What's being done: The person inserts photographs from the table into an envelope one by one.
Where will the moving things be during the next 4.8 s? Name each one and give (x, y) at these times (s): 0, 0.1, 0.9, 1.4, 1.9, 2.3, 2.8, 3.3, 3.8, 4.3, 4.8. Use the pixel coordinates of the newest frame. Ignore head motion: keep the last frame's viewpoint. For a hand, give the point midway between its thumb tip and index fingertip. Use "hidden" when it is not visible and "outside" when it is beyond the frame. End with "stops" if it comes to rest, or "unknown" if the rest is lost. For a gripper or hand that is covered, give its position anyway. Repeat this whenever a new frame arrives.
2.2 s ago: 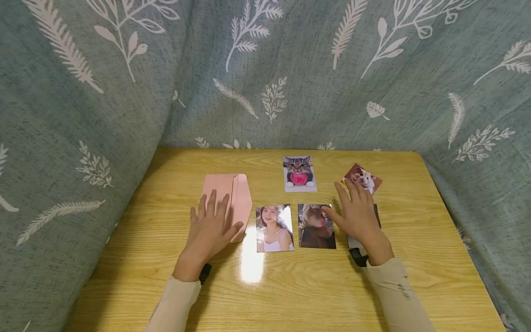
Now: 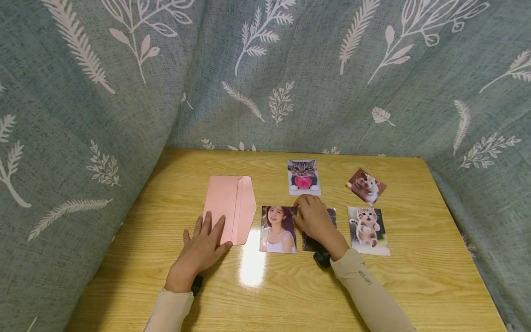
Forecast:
photo of a woman in a white top: (278, 229) (278, 228) (279, 223) (269, 214) (258, 206) (251, 206) (245, 207) (241, 207) stops
right hand: (288, 210) (287, 210) (286, 201) (278, 193) (268, 186) (260, 187) (251, 187) (244, 188) (238, 188) (239, 188) (241, 200)

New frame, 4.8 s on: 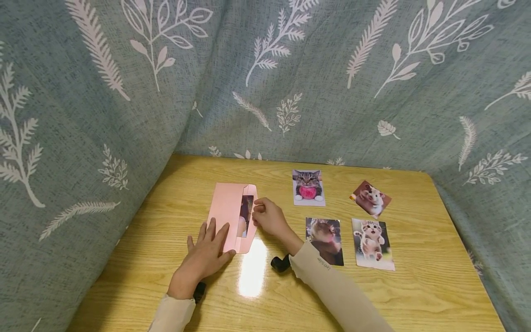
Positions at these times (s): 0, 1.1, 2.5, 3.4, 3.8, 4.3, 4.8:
dark brown animal photo: (324, 240) (324, 240) (324, 240) (324, 240) (324, 240) (324, 240) (339, 242)
right hand: (246, 207) (240, 208) (258, 212) (310, 214) (326, 220) (329, 225) (333, 224)

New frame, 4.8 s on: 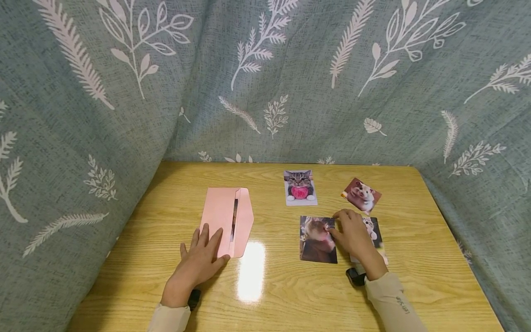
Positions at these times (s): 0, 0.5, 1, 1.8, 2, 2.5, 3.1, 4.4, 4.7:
dark brown animal photo: (318, 239) (317, 236) (310, 232) (279, 216) (270, 214) (257, 212) (250, 215) (240, 218) (239, 219)
right hand: (325, 222) (324, 216) (317, 211) (289, 197) (280, 195) (268, 194) (260, 196) (239, 199) (237, 199)

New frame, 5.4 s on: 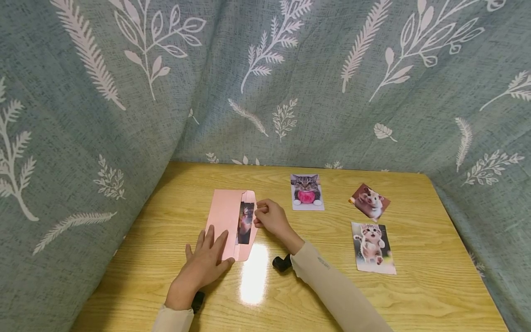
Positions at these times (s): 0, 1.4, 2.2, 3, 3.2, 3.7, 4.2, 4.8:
right hand: (249, 208) (239, 213) (237, 215) (272, 198) (283, 190) (307, 176) (307, 177) (312, 176)

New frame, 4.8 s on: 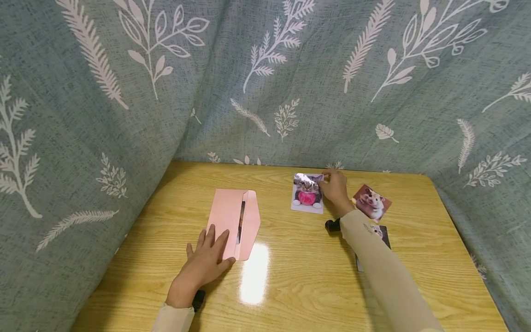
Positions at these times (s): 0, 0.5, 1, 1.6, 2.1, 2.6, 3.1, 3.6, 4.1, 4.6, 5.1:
photo of a tabby cat with a pink rose: (308, 193) (308, 194) (308, 197) (295, 206) (281, 211) (271, 211) (263, 213) (258, 216) (252, 220) (248, 222) (246, 224)
right hand: (314, 177) (316, 176) (317, 180) (305, 188) (290, 192) (280, 193) (273, 194) (266, 197) (257, 200) (251, 200) (246, 202)

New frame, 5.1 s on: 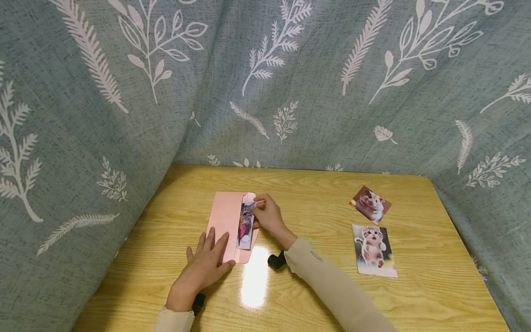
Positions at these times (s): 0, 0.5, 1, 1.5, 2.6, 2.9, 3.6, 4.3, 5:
right hand: (246, 204) (246, 205) (250, 216) (249, 219) (239, 218) (238, 218) (246, 218) (285, 216) (345, 218)

